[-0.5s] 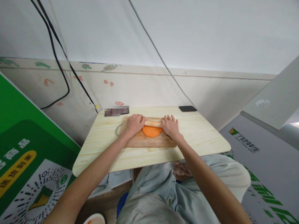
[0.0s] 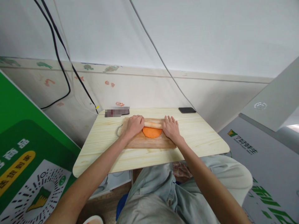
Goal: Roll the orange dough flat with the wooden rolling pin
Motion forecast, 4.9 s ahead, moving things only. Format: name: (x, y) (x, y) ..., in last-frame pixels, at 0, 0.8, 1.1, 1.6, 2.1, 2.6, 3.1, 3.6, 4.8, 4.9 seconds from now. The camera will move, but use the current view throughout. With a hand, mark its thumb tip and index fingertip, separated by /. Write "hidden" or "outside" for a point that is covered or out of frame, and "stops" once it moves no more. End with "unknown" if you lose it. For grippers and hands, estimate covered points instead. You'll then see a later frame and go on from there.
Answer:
wooden rolling pin: (153, 125) (151, 130) (152, 128) (152, 126) (151, 129) (150, 134) (151, 130) (152, 126) stops
right hand: (165, 122)/(166, 116) (164, 134)/(166, 127) (165, 129)/(165, 124) (165, 123)/(165, 117) (164, 131)/(167, 125) (158, 148)/(161, 134) (162, 131)/(164, 126) (164, 121)/(163, 118) (166, 126)/(165, 122) (166, 124)/(166, 119)

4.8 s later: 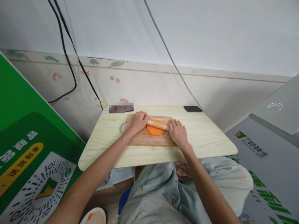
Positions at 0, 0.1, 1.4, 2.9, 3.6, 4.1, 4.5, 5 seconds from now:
wooden rolling pin: (157, 125) (157, 124) (158, 126) (158, 127) (158, 127) (157, 130) (157, 132) (156, 125)
left hand: (145, 115)/(147, 119) (145, 115)/(147, 119) (145, 115)/(147, 119) (145, 117)/(147, 117) (146, 119)/(147, 118) (146, 124)/(147, 120) (145, 127)/(147, 121) (146, 117)/(148, 114)

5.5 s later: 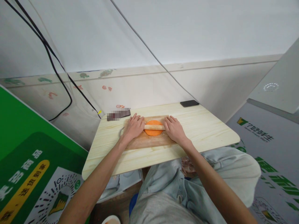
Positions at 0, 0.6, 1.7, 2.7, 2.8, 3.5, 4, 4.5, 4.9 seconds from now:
wooden rolling pin: (154, 127) (153, 132) (155, 127) (160, 122) (160, 122) (158, 124) stops
left hand: (142, 121)/(144, 119) (141, 129)/(144, 123) (144, 122)/(145, 120) (155, 134)/(148, 113) (155, 134)/(148, 113) (151, 131)/(147, 111) (154, 132)/(146, 110) (151, 135)/(146, 111) (148, 123)/(143, 111)
right hand: (165, 122)/(163, 119) (165, 130)/(162, 125) (163, 122)/(161, 121) (172, 113)/(171, 123) stops

